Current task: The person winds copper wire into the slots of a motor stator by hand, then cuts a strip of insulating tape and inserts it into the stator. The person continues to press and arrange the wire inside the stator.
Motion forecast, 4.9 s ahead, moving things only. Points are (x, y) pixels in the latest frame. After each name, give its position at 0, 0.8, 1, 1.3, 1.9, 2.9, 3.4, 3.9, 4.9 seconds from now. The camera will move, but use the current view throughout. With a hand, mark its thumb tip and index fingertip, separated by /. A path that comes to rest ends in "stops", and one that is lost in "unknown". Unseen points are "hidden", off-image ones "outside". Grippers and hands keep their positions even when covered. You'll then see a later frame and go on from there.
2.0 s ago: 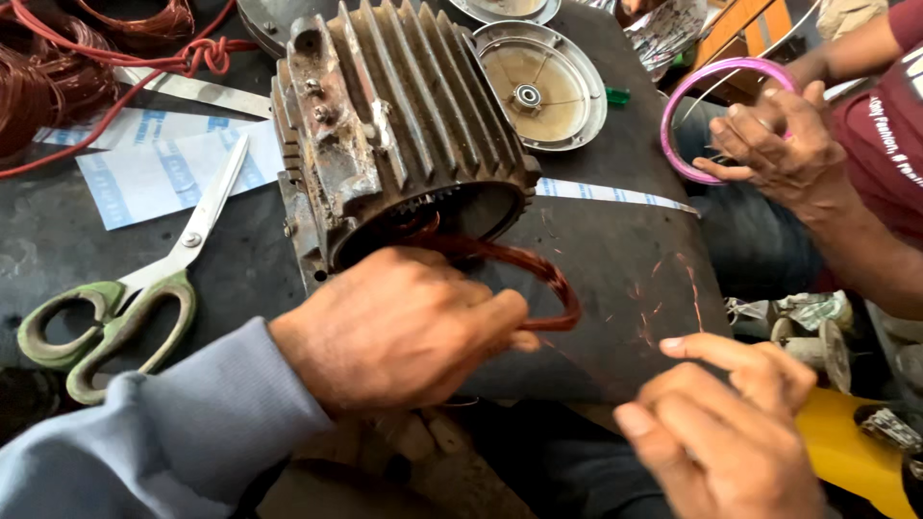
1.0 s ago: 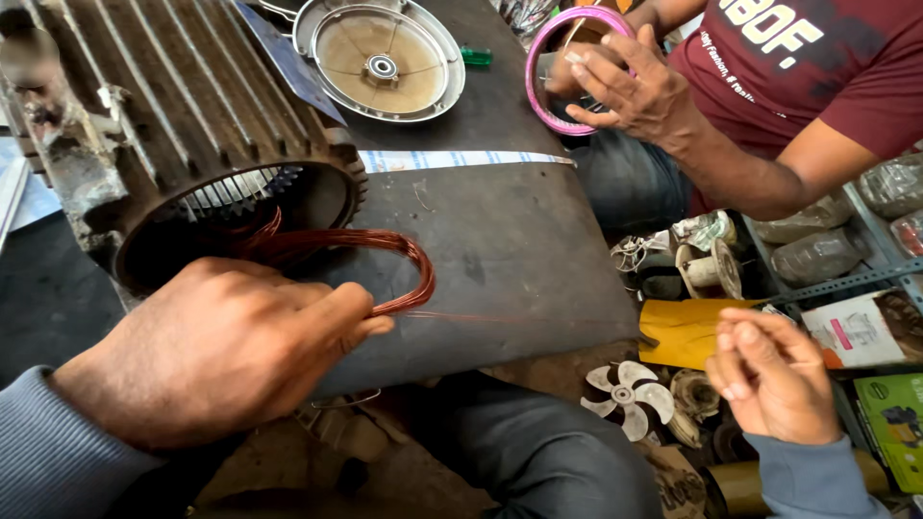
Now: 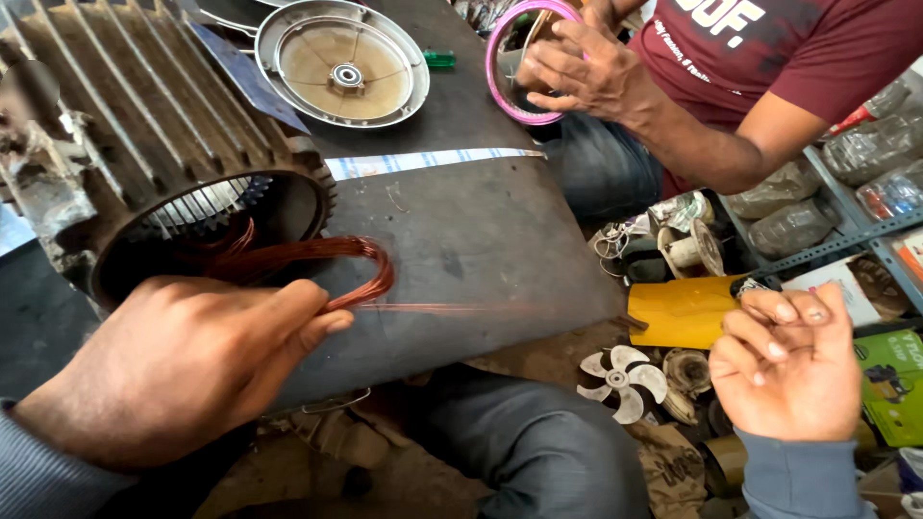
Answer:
copper wire coil loop: (320, 268) (315, 261) (305, 277) (273, 284) (245, 301) stops
thin copper wire strand: (534, 308) (479, 311) (469, 372) (484, 411) (443, 308) (462, 296) (439, 305) (473, 332) (487, 289)
left hand: (321, 345)/(285, 334) (338, 323)/(302, 319) (340, 358)/(318, 341) (323, 368)/(336, 327) (449, 371)/(442, 321) (424, 343)/(460, 308) (420, 337)/(420, 323) (438, 379)/(446, 379) (400, 331)/(412, 291)
right hand: (831, 298)/(821, 337) (589, 319)/(589, 294) (617, 318)/(613, 300) (653, 306)/(650, 288) (482, 340)/(510, 289) (485, 310)/(490, 299) (470, 334)/(479, 330) (455, 322)/(454, 316) (470, 330)/(461, 327)

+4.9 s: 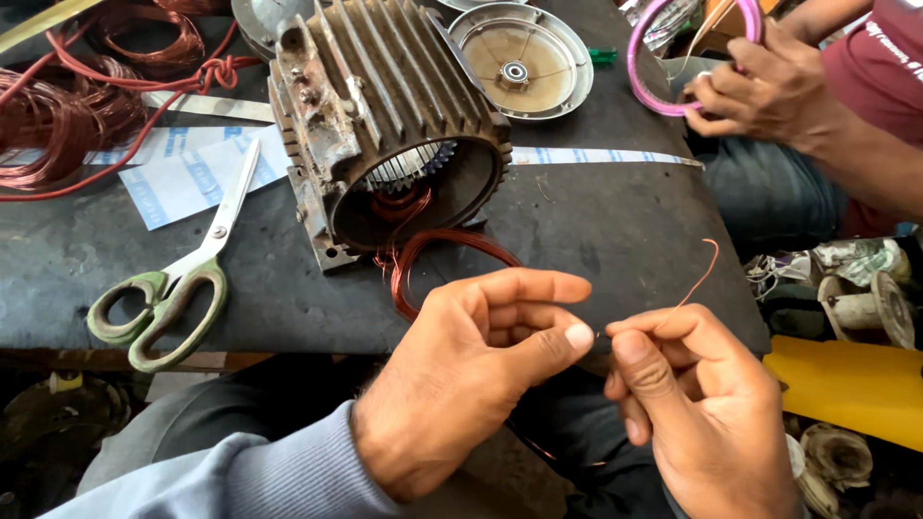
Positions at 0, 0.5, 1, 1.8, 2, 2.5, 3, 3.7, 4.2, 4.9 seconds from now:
copper wire coil loop: (450, 267) (450, 267) (450, 267) (450, 267) (450, 267) (458, 276) (556, 240) (490, 211) (481, 280) (482, 252)
thin copper wire strand: (656, 310) (637, 322) (653, 297) (614, 226) hidden hidden hidden hidden hidden hidden
left hand: (581, 339)/(589, 298) (566, 173)/(538, 108) (570, 295)/(600, 312) (521, 238)/(558, 257) (664, 432)/(643, 310) (416, 333)/(442, 302) (476, 244)/(492, 247) (451, 188)/(467, 227) (517, 235)/(510, 271) (399, 157)/(405, 239)
right hand: (631, 350)/(615, 343) (642, 351)/(624, 353) (650, 349)/(625, 304) (849, 311)/(827, 315) (868, 304)/(841, 299) (476, 375)/(477, 319) (607, 189)/(575, 160) (553, 180)/(549, 180) (537, 226)/(536, 229) (559, 216)/(516, 224)

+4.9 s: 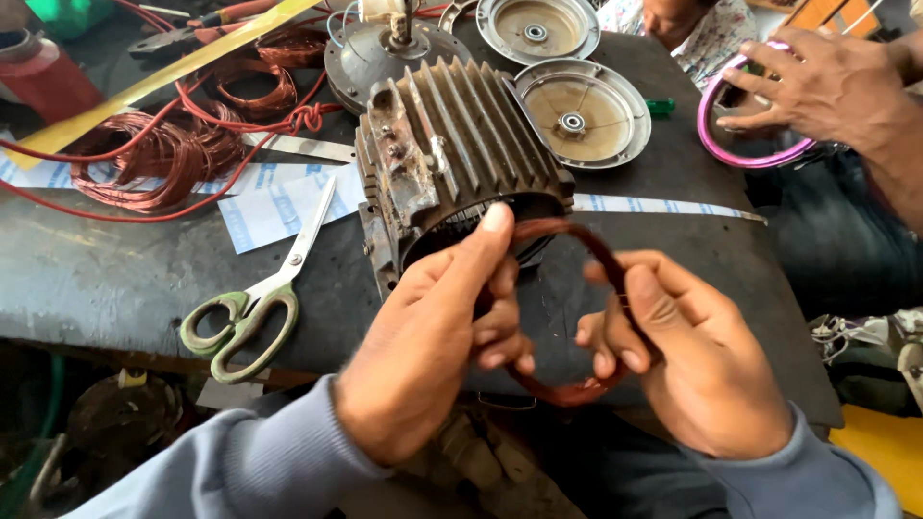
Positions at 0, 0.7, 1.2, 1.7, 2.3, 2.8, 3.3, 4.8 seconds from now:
copper wire coil loop: (560, 310) (557, 294) (522, 298) (511, 269) (547, 296) (598, 320) (530, 294) (522, 303)
left hand: (488, 218)/(490, 297) (523, 211)/(526, 294) (564, 251)/(577, 184) (567, 184)/(576, 159) (517, 107)/(583, 225) (560, 362)/(538, 266) (492, 345)/(484, 316) (463, 370)/(434, 351)
right hand: (636, 276)/(587, 279) (490, 367)/(574, 227) (486, 358)/(541, 248) (520, 312)/(556, 263) (535, 308)/(567, 299) (589, 325)/(627, 303) (520, 343)/(537, 296) (566, 344)/(568, 319)

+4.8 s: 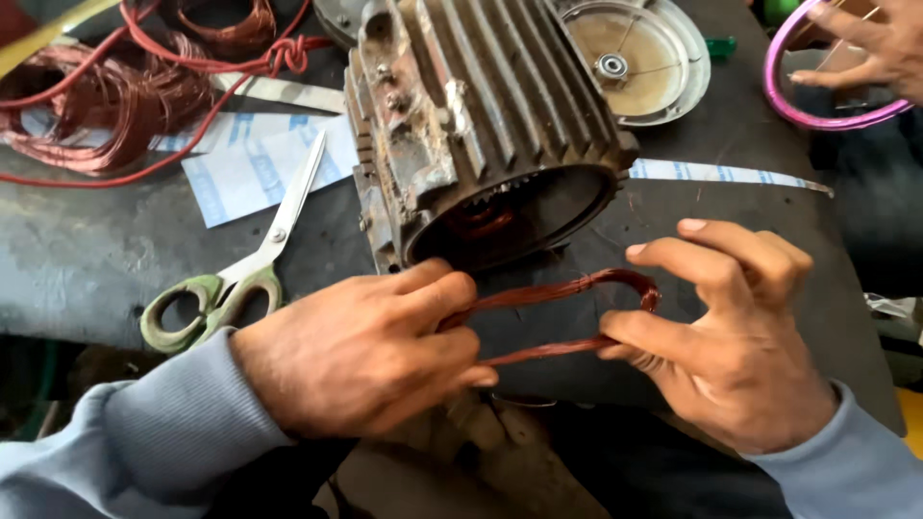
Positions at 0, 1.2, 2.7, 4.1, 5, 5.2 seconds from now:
copper wire coil loop: (548, 317) (507, 257) hidden hidden hidden hidden
left hand: (472, 396)/(438, 369) (313, 95)/(281, 45) (377, 129)/(390, 131) (373, 143)/(382, 150) (360, 140)/(377, 143) (386, 140)/(402, 141)
right hand: (598, 361)/(603, 332) (509, 305)/(510, 288) (519, 287)/(540, 280) (528, 279)/(539, 244) (504, 261)/(532, 221) (504, 258)/(520, 233)

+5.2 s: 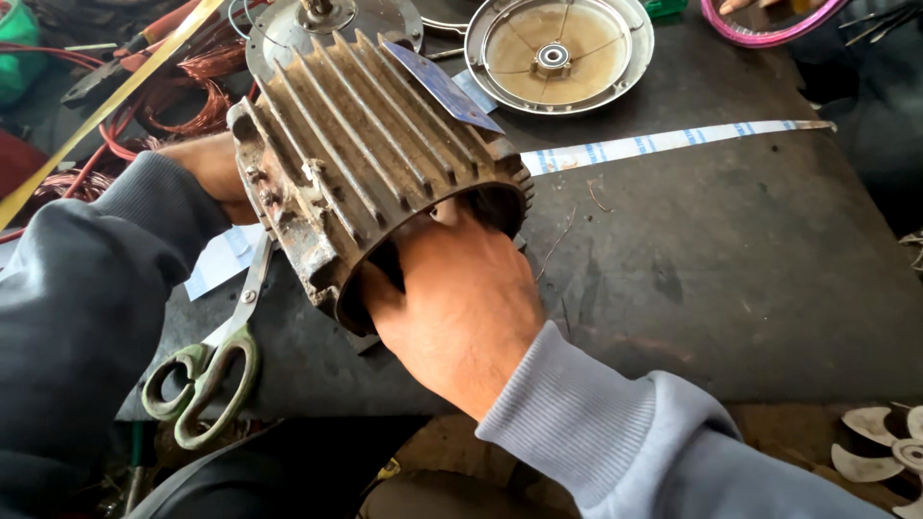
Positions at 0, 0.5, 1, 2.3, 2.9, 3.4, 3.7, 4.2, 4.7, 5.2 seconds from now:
copper wire coil loop: hidden (405, 269) (409, 265) (407, 259) (409, 261) (401, 248) (396, 240) (395, 230) hidden hidden
left hand: (309, 182)/(331, 177) (291, 191)/(328, 191) (304, 181)/(332, 177) (306, 162)/(337, 157) (294, 181)/(327, 167) (295, 186)/(330, 175) (299, 168)/(331, 162) (298, 167)/(339, 165) (314, 176)/(341, 166) (294, 175)/(324, 174)
right hand: (368, 275)/(396, 244) (377, 285)/(394, 251) (363, 287)/(385, 265) (366, 282)/(383, 249) (364, 279)/(389, 249) (357, 274)/(373, 265) (360, 269)/(378, 244) (349, 263)/(374, 262) (342, 259)/(383, 240) (343, 266)/(408, 307)

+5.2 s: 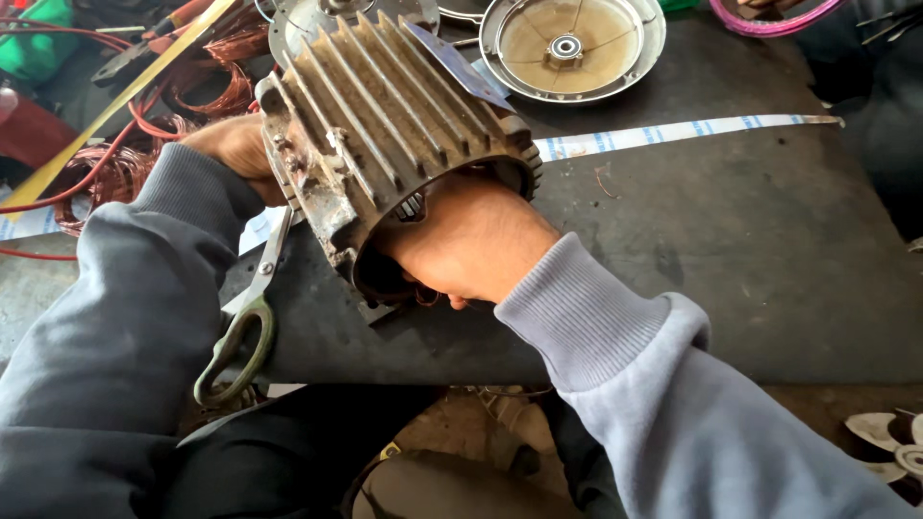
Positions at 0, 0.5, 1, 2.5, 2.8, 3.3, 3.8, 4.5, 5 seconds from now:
left hand: (318, 152)/(346, 153) (324, 148)/(356, 144) (331, 157)/(352, 147) (299, 139)/(341, 123) (296, 134)/(340, 124) (305, 146)/(348, 119) (310, 152)/(349, 142) (316, 143)/(354, 147) (313, 141)/(357, 132)
right hand: (368, 234)/(427, 277) (382, 234)/(412, 253) (401, 250)/(430, 240) (351, 210)/(358, 178) (323, 200)/(353, 176) (330, 207)/(359, 163) (357, 242)/(384, 199) (373, 234)/(392, 208) (374, 249)/(396, 228)

